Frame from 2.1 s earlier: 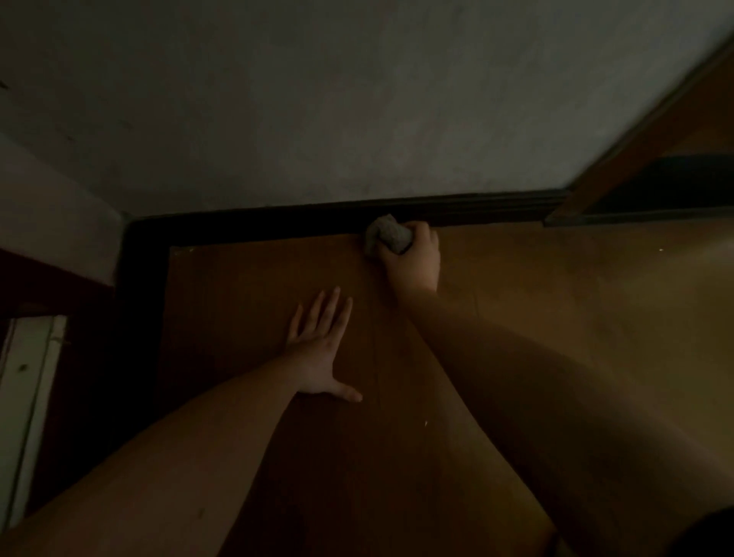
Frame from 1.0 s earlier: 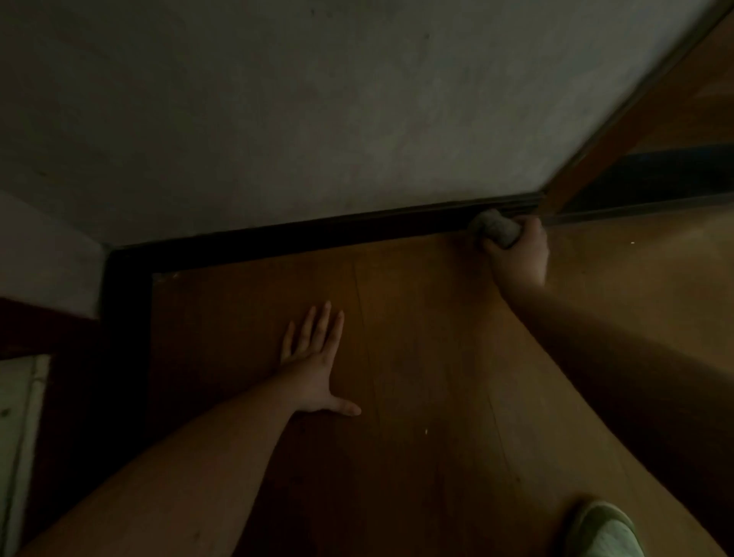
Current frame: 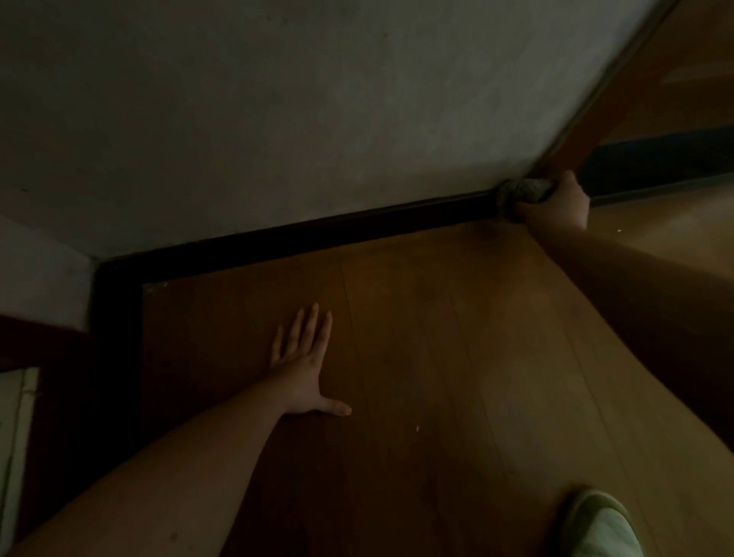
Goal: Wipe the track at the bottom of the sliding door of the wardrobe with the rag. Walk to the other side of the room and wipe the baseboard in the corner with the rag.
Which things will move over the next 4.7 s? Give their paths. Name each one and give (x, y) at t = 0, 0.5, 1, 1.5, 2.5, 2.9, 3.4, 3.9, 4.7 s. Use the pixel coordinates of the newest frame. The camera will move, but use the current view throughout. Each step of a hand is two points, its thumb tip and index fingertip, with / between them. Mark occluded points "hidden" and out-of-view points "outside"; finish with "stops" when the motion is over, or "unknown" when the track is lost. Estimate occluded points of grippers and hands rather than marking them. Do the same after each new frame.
gray textured rag: (522, 193) (433, 220) (415, 209) (529, 194) (564, 285) (516, 333) hidden hidden hidden
left hand: (351, 413)/(327, 311) (353, 412)/(331, 309) (349, 413)/(326, 310) (353, 412)/(329, 309) (352, 404)/(331, 308) (355, 385)/(353, 334) unknown
right hand: (514, 207)/(544, 190) (416, 227)/(443, 211) (407, 211)/(428, 206) (524, 192)/(553, 189) (557, 305)/(566, 271) (507, 350)/(514, 317) unknown

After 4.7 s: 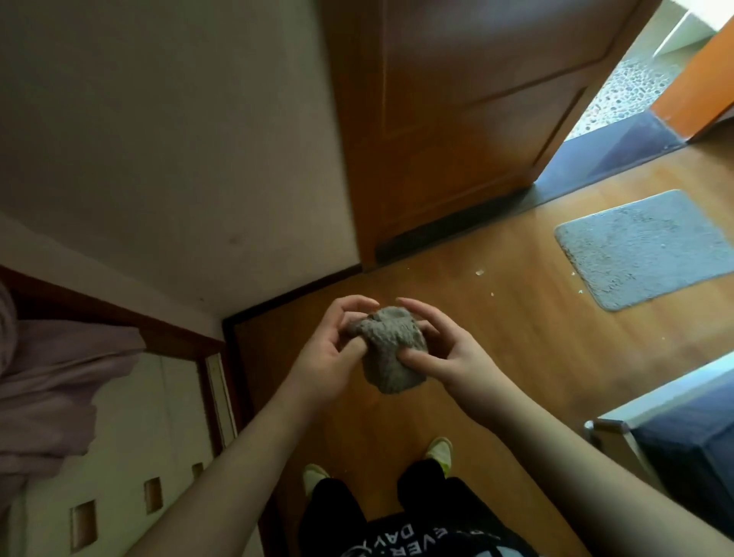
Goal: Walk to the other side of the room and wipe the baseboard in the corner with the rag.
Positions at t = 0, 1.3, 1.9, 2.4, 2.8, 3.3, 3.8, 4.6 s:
gray textured rag: (391, 347) (520, 211) (678, 206) (717, 159) (718, 94) outside outside outside
left hand: (370, 339)/(377, 308) (526, 202)/(503, 187) (672, 203)/(674, 172) (698, 140)/(706, 115) (713, 69)/(709, 61) outside outside outside
right hand: (399, 349)/(395, 304) (530, 219)/(542, 197) (717, 189)/(716, 185) outside (689, 107)/outside (729, 103)/outside outside outside

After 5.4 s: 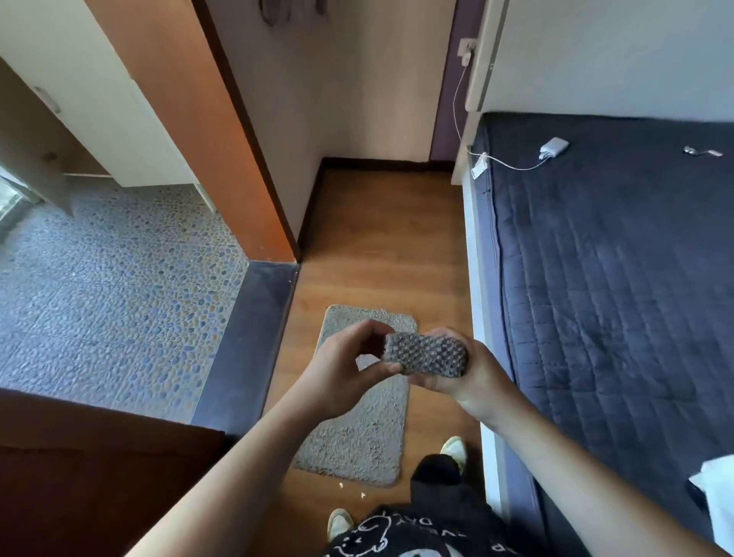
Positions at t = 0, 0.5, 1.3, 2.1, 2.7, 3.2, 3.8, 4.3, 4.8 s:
gray textured rag: (424, 355) (498, 240) (458, 114) (447, 48) (384, 31) (354, 43) (341, 120) (337, 159) (332, 172)
left hand: (402, 360)/(391, 339) (474, 247)/(473, 227) (420, 121)/(413, 113) (416, 65)/(407, 61) (360, 74)/(347, 72) (344, 90)/(329, 88) (342, 156)/(326, 149) (348, 191)/(332, 186) (348, 203)/(328, 196)
right hand: (406, 381)/(416, 351) (491, 253)/(491, 235) (450, 117)/(456, 112) (442, 57)/(444, 43) (383, 34)/(382, 31) (354, 45)/(351, 44) (340, 123)/(338, 118) (337, 162)/(336, 157) (331, 174)/(330, 171)

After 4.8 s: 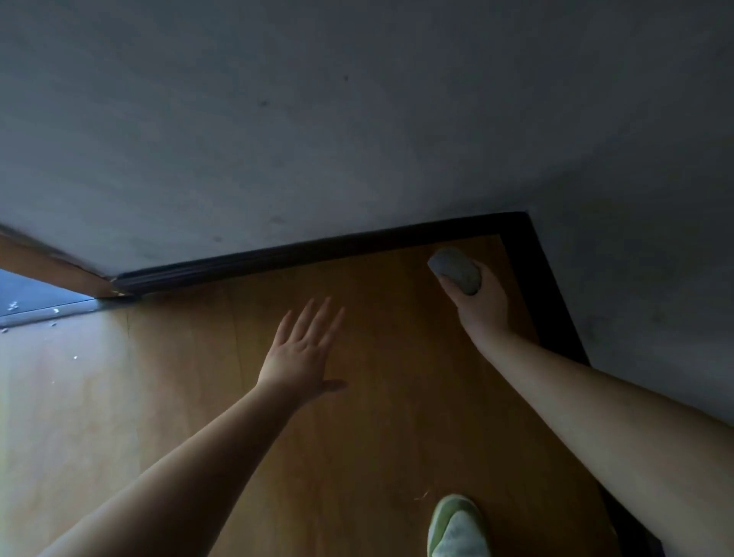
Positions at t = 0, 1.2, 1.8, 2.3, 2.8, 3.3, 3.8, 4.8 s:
gray textured rag: (455, 270) (452, 250) (302, 271) (168, 291) (159, 320) (380, 270) (498, 240) (482, 229)
left hand: (353, 380)/(338, 301) (326, 398)/(312, 326) (274, 411)/(232, 351) (227, 443)/(179, 387) (226, 440)/(181, 390) (325, 382)/(317, 326) (349, 394)/(341, 320) (347, 386)/(345, 320)
right hand: (441, 273)/(461, 259) (441, 255)/(457, 252) (289, 279)/(316, 272) (151, 300)/(189, 288) (154, 335)/(168, 303) (367, 277)/(386, 259) (485, 245)/(505, 237) (475, 236)/(487, 225)

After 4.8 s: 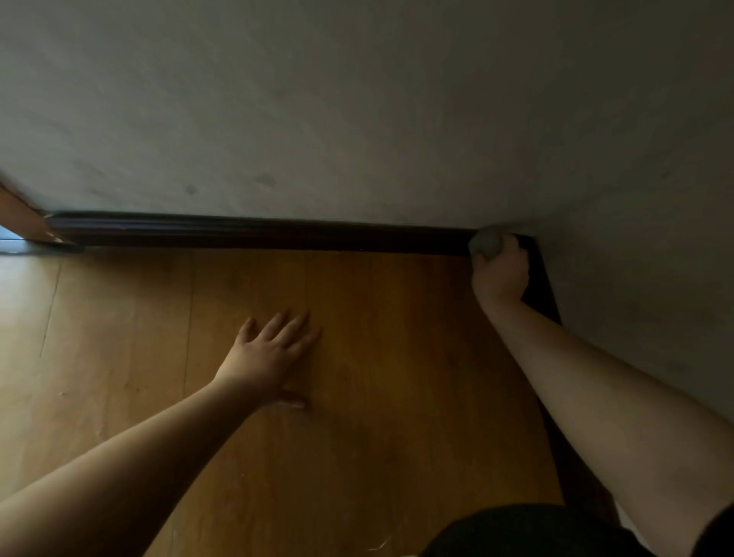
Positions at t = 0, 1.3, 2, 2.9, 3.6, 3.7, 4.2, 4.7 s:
gray textured rag: (487, 242) (44, 229) (324, 251) (504, 254) (331, 243) (302, 243) (130, 241) (56, 250)
left hand: (307, 398)/(318, 318) (144, 425)/(114, 346) (253, 387)/(243, 315) (319, 388)/(337, 315) (252, 391)/(253, 316) (232, 398)/(232, 320) (154, 418)/(143, 335) (149, 421)/(143, 339)
right hand: (479, 249)/(493, 240) (40, 241)/(58, 213) (315, 265)/(330, 236) (494, 257)/(518, 249) (319, 249)/(347, 236) (287, 250)/(317, 236) (112, 251)/(151, 228) (39, 265)/(73, 237)

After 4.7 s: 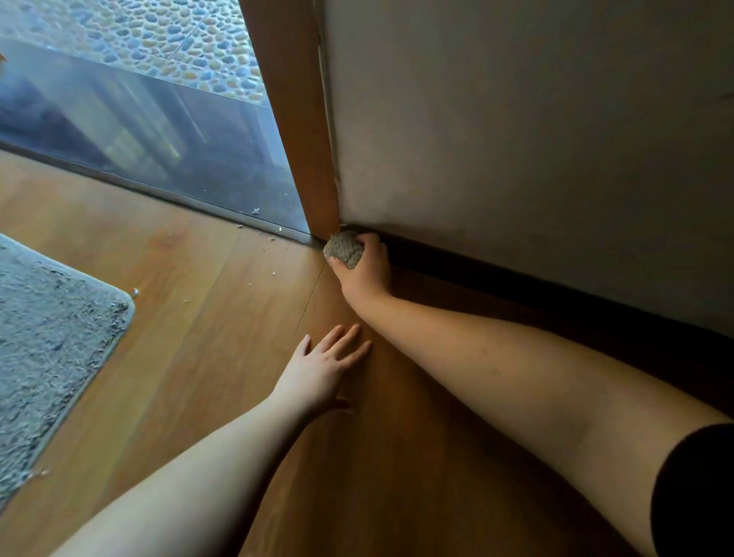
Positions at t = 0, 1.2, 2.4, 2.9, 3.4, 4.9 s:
gray textured rag: (343, 249) (668, 383) outside outside outside outside
left hand: (353, 405)/(370, 336) (523, 444)/(552, 354) (559, 494)/(631, 424) unknown
right hand: (332, 258)/(354, 242) (649, 385)/(672, 370) outside unknown

